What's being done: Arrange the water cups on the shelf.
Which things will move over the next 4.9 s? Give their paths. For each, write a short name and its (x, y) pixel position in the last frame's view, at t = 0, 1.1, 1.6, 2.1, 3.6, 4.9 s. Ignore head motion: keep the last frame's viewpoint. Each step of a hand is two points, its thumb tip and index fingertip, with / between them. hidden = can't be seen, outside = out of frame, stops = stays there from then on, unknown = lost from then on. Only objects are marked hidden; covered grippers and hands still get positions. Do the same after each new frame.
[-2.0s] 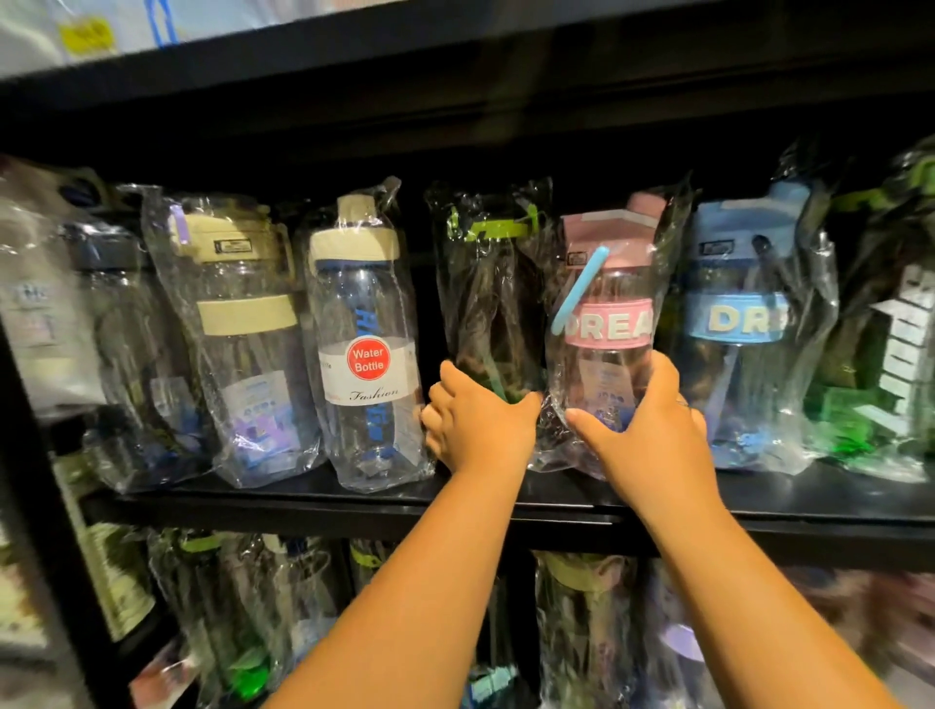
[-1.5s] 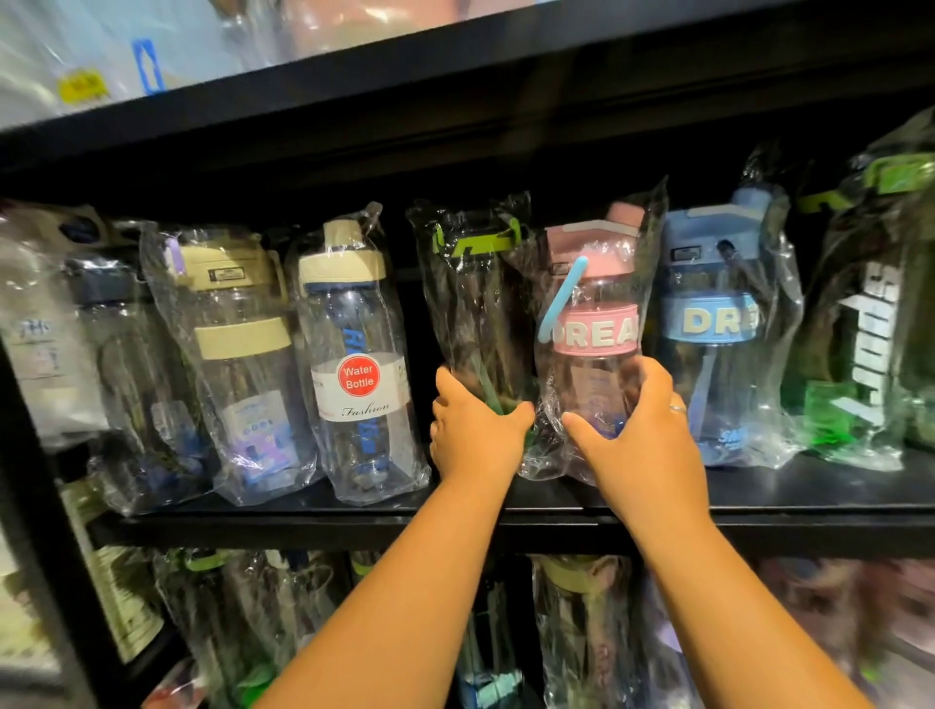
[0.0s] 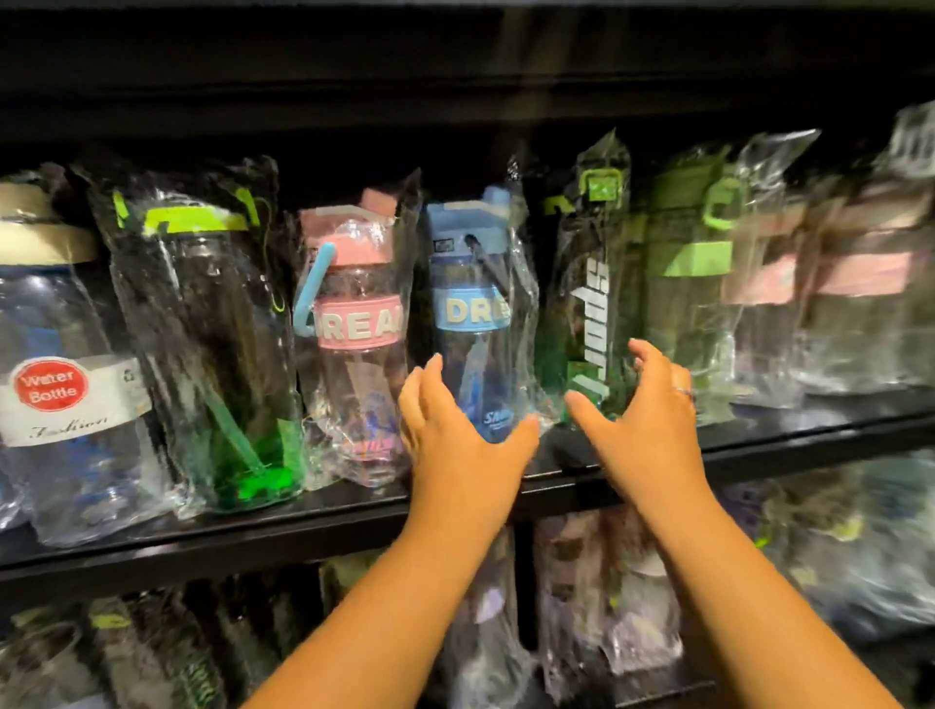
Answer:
dark green sport bottle: (587, 300) (609, 292) (608, 304) stops
light green bottle with loop handle: (690, 285) (690, 285) (690, 285) (690, 285) (656, 286) (610, 301)
pink bottle with rabbit sticker: (767, 292) (767, 292) (767, 292) (767, 292) (753, 304) (715, 307)
left hand: (532, 419)/(442, 348) (529, 388)/(435, 346) (542, 406)/(432, 345) (800, 414)/(725, 350) (733, 375)/(648, 344) (898, 338)/(780, 309)
right hand: (569, 400)/(630, 346) (567, 398)/(632, 346) (570, 405)/(653, 348) (775, 376)/(815, 339) (772, 381)/(804, 338) (916, 337)/outside

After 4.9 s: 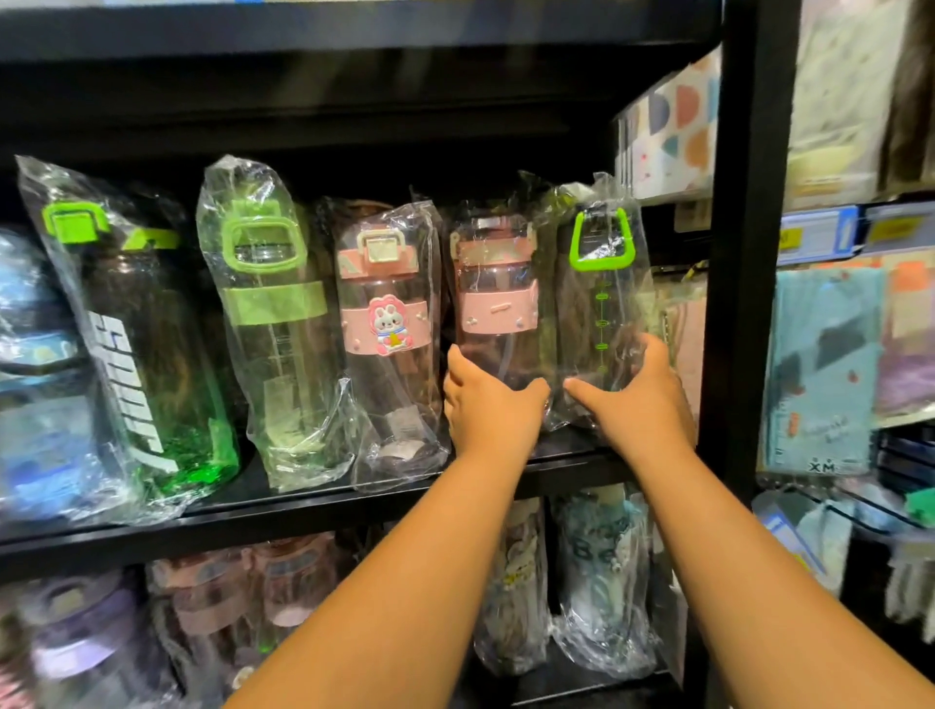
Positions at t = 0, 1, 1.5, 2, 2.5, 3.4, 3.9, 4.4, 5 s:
clear bottle with pink lid and pink band: (498, 322) (505, 324) (504, 407) stops
grey bottle with lime handle: (602, 307) (596, 310) (598, 408) (598, 408) (598, 408) (598, 408) (598, 408) (598, 408) hidden
purple bottle with lime handle: (405, 587) (405, 587) (405, 587) (405, 587) (405, 587) (417, 566) (409, 580) (408, 596) (408, 596)
teal lettered bottle: (602, 570) (602, 570) (602, 570) (602, 570) (591, 552) (597, 554) (601, 559) (605, 567) (605, 567)
beige cartoon bottle: (514, 577) (514, 577) (514, 577) (514, 577) (514, 577) (514, 577) (514, 577) (514, 577) (510, 559)
left hand: (543, 377)/(448, 344) (553, 381)/(466, 349) (544, 477)/(481, 403) outside/(421, 651) (454, 695)/(392, 631) (459, 623)/(398, 630) (452, 651)/(406, 627) (438, 694)/(371, 635) outside/(251, 680)
right hand: (567, 375)/(638, 331) (592, 356)/(639, 337) (610, 455)/(665, 409) (581, 628)/(651, 594) (566, 598)/(635, 581) (568, 611)/(626, 588) (575, 621)/(626, 594) (507, 673)/(567, 623) (478, 639)/(543, 617)

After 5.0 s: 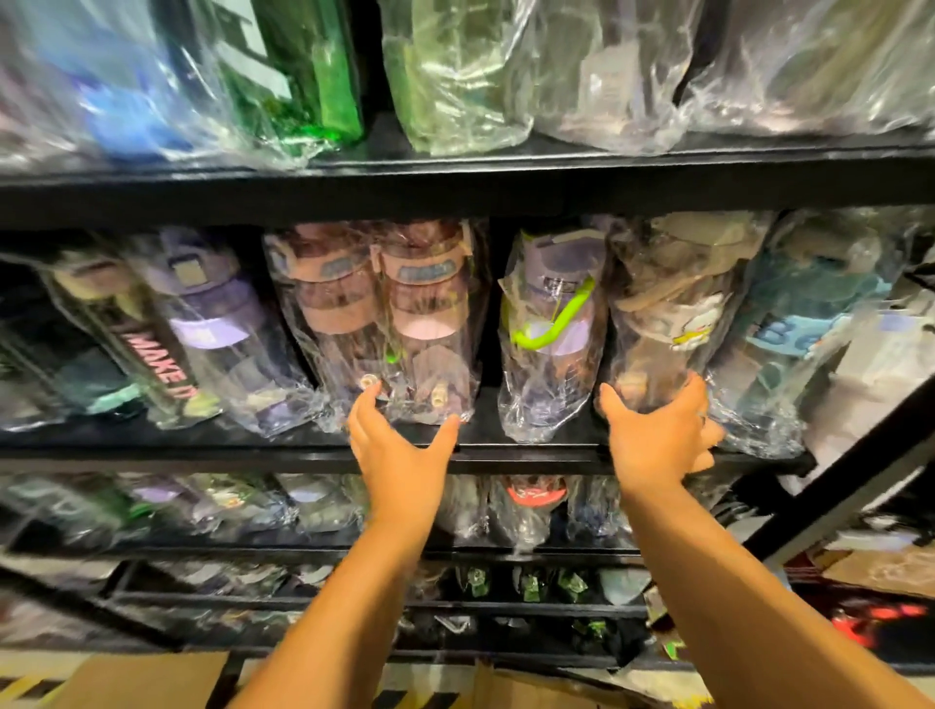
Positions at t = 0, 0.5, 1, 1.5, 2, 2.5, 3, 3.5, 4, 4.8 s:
olive MAKE IT bottle: (139, 344) (139, 344) (139, 344) (139, 344) (139, 344) (139, 344) (146, 324) (172, 323) (147, 339) (160, 355)
purple HI bottle: (219, 333) (219, 333) (219, 333) (219, 333) (219, 333) (219, 333) (224, 330) (247, 323) (223, 335) (212, 340)
dark bottle with blue base: (66, 351) (66, 351) (66, 351) (66, 351) (66, 351) (66, 351) (66, 351) (66, 351) (66, 351) (67, 329)
left hand: (451, 415)/(380, 382) (361, 406)/(308, 377) (384, 381)/(319, 354) (385, 392)/(339, 387) (371, 410)/(331, 373) (257, 451)/(213, 413) (197, 396)/(143, 356) (205, 388)/(163, 362) (165, 408)/(144, 371) (27, 394)/outside
right hand: (606, 385)/(679, 378) (490, 463)/(510, 421) (399, 383)/(486, 353) (409, 389)/(472, 361) (403, 409)/(495, 371) (303, 477)/(341, 423) (211, 411)/(306, 363) (226, 392)/(312, 359) (205, 410)/(293, 368) (43, 401)/(130, 366)

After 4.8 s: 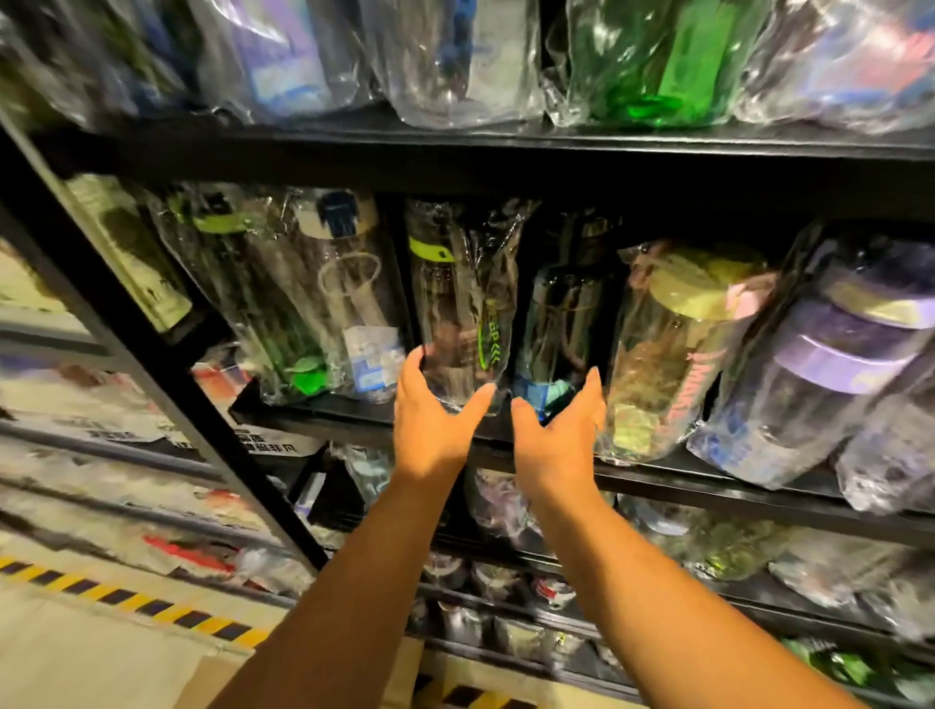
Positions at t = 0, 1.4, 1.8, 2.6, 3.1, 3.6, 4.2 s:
dark bottle with blue base: (562, 322) (557, 340) stops
dark bottle with green lid and base: (256, 292) (256, 292) (270, 285) (282, 279) (279, 276) (252, 279) (252, 279)
clear bottle with white and blue lid: (355, 292) (355, 292) (355, 292) (371, 288) (382, 282) (351, 279) (351, 279)
left hand: (492, 385)/(421, 349) (352, 379)/(338, 369) (319, 356)/(240, 332) (315, 354)/(246, 324) (312, 361)/(256, 328) (340, 564)/(295, 517) (380, 554)/(335, 521)
right hand: (519, 397)/(591, 368) (455, 466)/(491, 419) (328, 400)/(399, 348) (339, 392)/(402, 351) (324, 383)/(399, 348) (390, 573)/(413, 509) (428, 556)/(466, 507)

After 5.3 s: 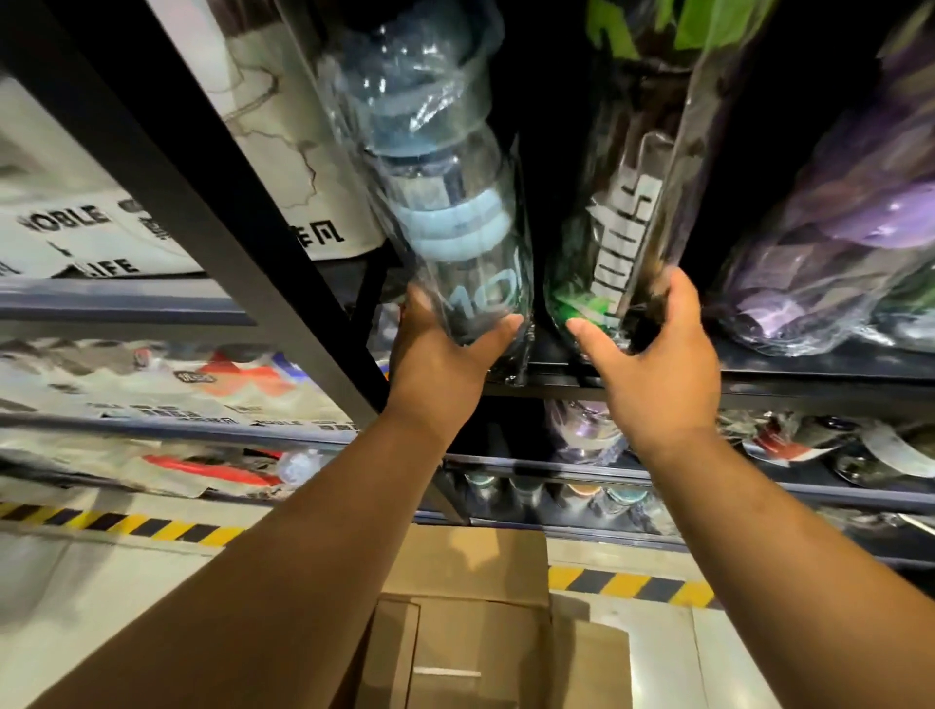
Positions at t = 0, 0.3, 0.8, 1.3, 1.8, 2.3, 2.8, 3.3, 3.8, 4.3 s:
blue bottle with pale blue band: (446, 197) (459, 198) (472, 230) (472, 230) (472, 230) (472, 230) hidden hidden hidden hidden
purple bottle with cream ring: (840, 227) (840, 227) (840, 227) (865, 160) (825, 177) (812, 225) (812, 225) (812, 225) (812, 225) hidden
left hand: (513, 318)/(454, 277) (514, 325)/(455, 280) (639, 454)/(557, 393) (880, 299)/(743, 262) (839, 313)/(757, 279) (825, 396)/(744, 303) outside outside outside outside
right hand: (573, 316)/(639, 270) (570, 320)/(645, 267) (817, 434)/(896, 381) outside (919, 291)/outside outside outside outside outside outside

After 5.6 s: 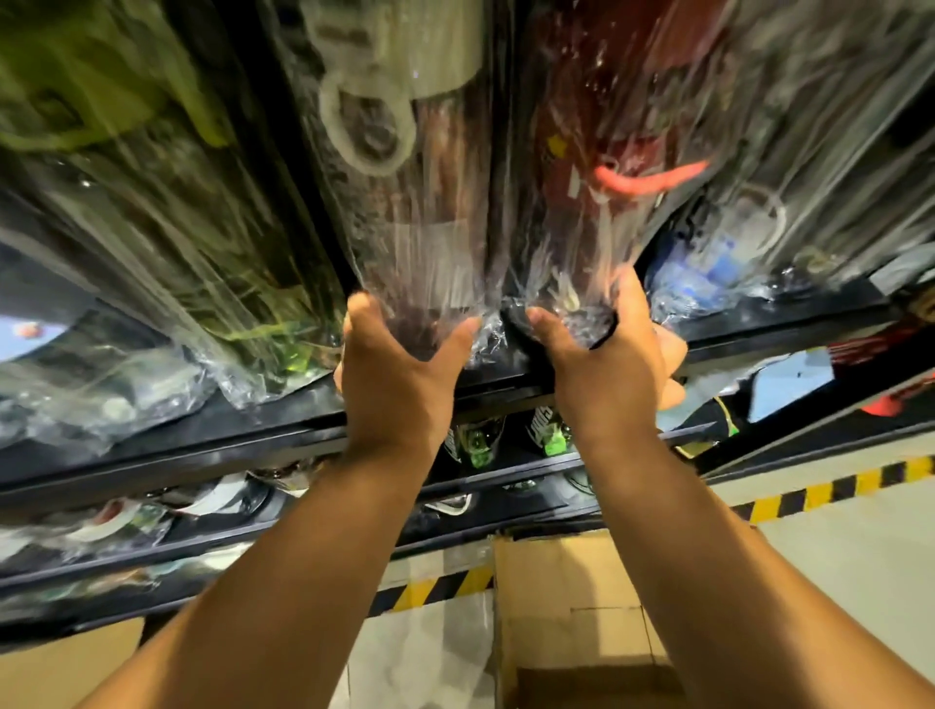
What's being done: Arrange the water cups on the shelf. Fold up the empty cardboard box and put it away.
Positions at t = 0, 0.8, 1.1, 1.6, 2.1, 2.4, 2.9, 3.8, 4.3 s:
clear bottle with beige lid and ring: (416, 175) (393, 211) (393, 211) (393, 211) (393, 211) (393, 211) hidden hidden hidden
clear bottle with white loop and blue label: (745, 190) (745, 190) (745, 190) (726, 146) (729, 185) (736, 251) hidden hidden hidden
smoky bottle with green latch: (862, 197) (862, 197) (862, 197) (904, 142) (866, 178) (840, 246) hidden hidden hidden
empty cardboard box with blue sides: (599, 629) (599, 629) (599, 629) (599, 629) (599, 629) (599, 629) (599, 629) (587, 641) (539, 681)
left hand: (484, 308)/(405, 300) (466, 360)/(340, 317) (729, 403)/(639, 344) (746, 293)/(635, 250) (740, 296)/(654, 240) (769, 492)/(694, 410) (729, 653)/(685, 595) (754, 655)/(677, 603) (508, 697)/(512, 691)
right hand: (538, 301)/(610, 262) (601, 353)/(661, 302) (775, 324)/(848, 285) (807, 262)/(902, 209) (793, 280)/(885, 226) (806, 478)/(843, 417) (780, 636)/(821, 600) outside/(740, 700) outside

